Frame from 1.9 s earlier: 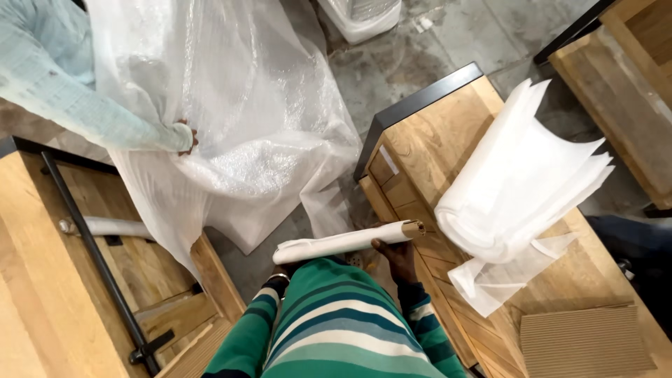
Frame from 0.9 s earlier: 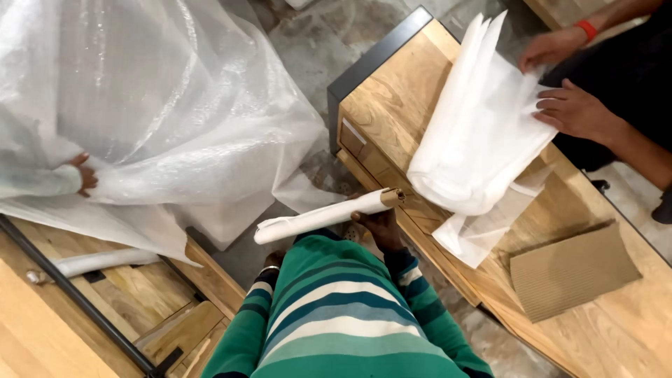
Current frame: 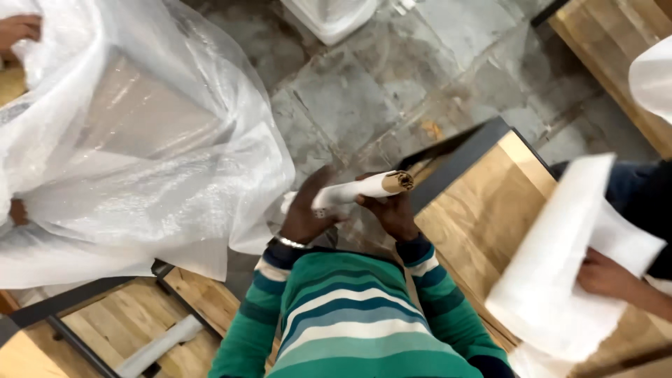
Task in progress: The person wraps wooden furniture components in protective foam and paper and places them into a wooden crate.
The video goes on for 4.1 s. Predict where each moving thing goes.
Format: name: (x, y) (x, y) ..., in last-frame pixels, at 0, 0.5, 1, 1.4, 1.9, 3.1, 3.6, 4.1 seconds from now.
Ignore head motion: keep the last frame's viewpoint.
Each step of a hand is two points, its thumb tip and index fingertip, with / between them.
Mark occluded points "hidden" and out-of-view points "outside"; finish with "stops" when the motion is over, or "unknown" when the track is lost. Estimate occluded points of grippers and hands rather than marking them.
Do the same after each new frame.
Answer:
foam-wrapped cardboard roll: (359, 190) (347, 108) outside outside outside outside outside outside
small cardboard scrap: hidden hidden hidden hidden hidden hidden outside (639, 96)
left hand: (347, 217)/(329, 170) (372, 99)/(375, 77) (465, 4)/(470, 1) outside/(527, 5) outside outside outside outside
right hand: (359, 196)/(364, 178) (359, 125)/(360, 111) outside outside outside outside outside (648, 90)/(635, 99)

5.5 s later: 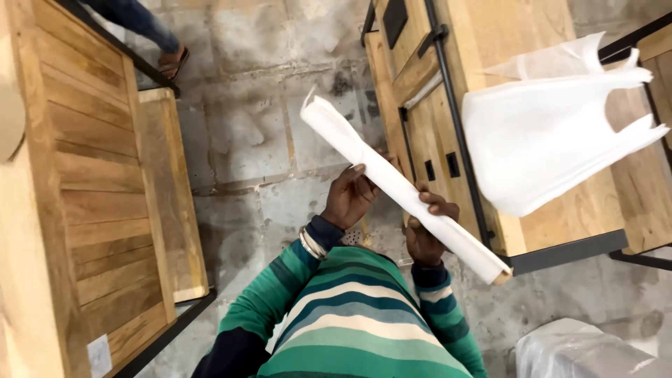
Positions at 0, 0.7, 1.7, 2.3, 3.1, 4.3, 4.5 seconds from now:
foam-wrapped cardboard roll: (404, 191) (462, 178) (444, 149) (459, 162) (479, 174) (417, 280) (435, 299)
left hand: (359, 164)/(381, 151) (409, 132)/(412, 104) (399, 110)/(409, 104) (401, 87)/(408, 85) (410, 110)/(418, 106) (406, 193)/(405, 194) unknown
right hand: (406, 218)/(427, 209) (466, 192)/(480, 185) (450, 156)/(470, 152) (462, 170)/(483, 167) (486, 186)/(507, 183) (456, 320)/(464, 328) (446, 310)/(450, 312)

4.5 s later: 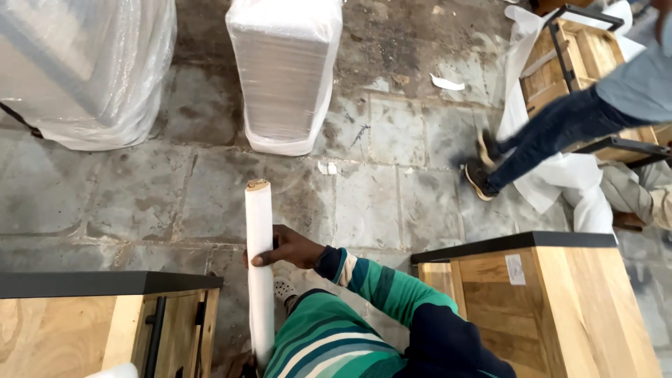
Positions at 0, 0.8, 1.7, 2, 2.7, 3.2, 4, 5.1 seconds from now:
foam-wrapped cardboard roll: (260, 273) (276, 302) (238, 287) (259, 283) (258, 304) (237, 328) (228, 338) (227, 335)
right hand: (255, 264)/(246, 253) (267, 294)/(268, 272) outside/(258, 355) outside/(267, 355) outside/(269, 359) outside/(269, 377) outside/(268, 368) (287, 355)/(278, 357)

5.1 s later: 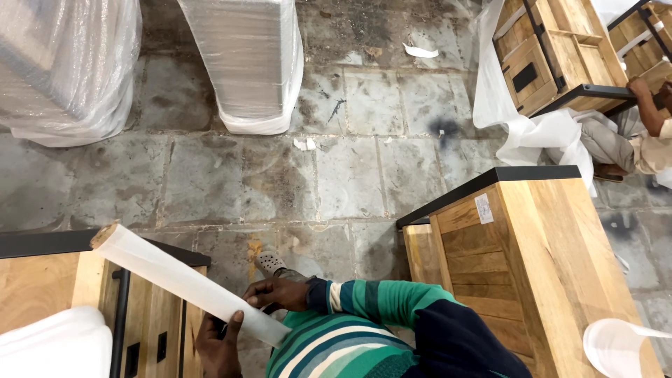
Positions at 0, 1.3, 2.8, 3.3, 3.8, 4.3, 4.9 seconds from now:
foam-wrapped cardboard roll: (189, 285) (183, 285) (141, 361) (180, 301) (193, 301) (207, 296) (195, 278)
left hand: (241, 312)/(229, 304) (225, 313)/(231, 297) (204, 354)/(194, 350) (219, 351)/(197, 362) (216, 360)/(193, 367) (195, 338)/(186, 337) (192, 331)/(189, 333)
right hand: (252, 299)/(243, 303) (250, 324)/(241, 313) (202, 363)/(178, 356) (216, 345)/(200, 345) (205, 361)/(192, 362) (197, 343)/(186, 341) (189, 324)/(179, 321)

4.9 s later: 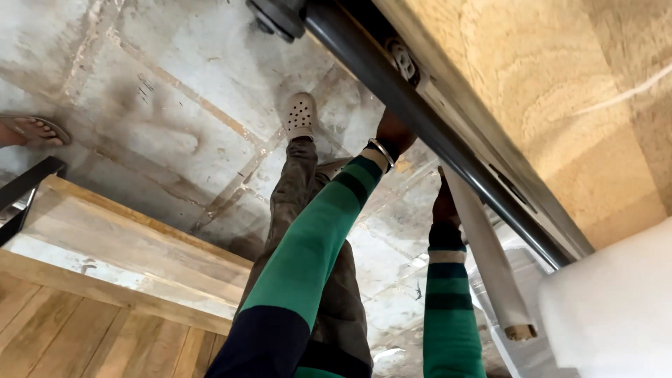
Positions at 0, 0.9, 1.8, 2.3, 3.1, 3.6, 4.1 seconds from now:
foam-wrapped cardboard roll: (481, 239) (473, 237) (500, 222) (515, 221) (501, 211) (493, 212) (520, 246)
left hand: (421, 117)/(422, 109) (426, 117)/(427, 96) (425, 116)/(425, 108) (430, 127)/(432, 103) (431, 124)/(437, 112) (499, 237)/(510, 205) (498, 226)/(508, 206)
right hand: (443, 170)/(459, 163) (444, 185)/(464, 180) (456, 164)/(472, 158) (459, 159)/(483, 153) (460, 152)/(479, 145) (439, 163)/(451, 153) (528, 252)/(556, 245)

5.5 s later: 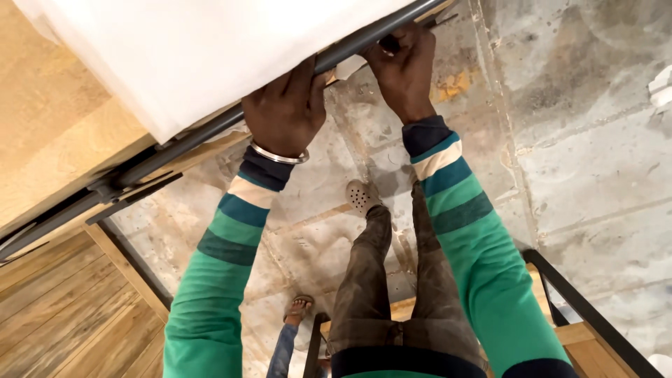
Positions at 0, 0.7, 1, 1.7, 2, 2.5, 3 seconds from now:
foam-wrapped cardboard roll: (350, 67) (345, 69) (334, 74) hidden hidden hidden hidden
left hand: (320, 74)/(310, 51) (322, 69)/(311, 58) (315, 70)/(305, 49) (323, 61)/(296, 47) (316, 52)/(290, 48) (334, 51)/(307, 40) (252, 92)/(227, 83)
right hand: (358, 37)/(360, 33) (359, 45)/(357, 46) (347, 51)/(344, 48) (352, 55)/(364, 54) (364, 66)/(368, 48) (337, 103)/(341, 92) (345, 124)/(345, 110)

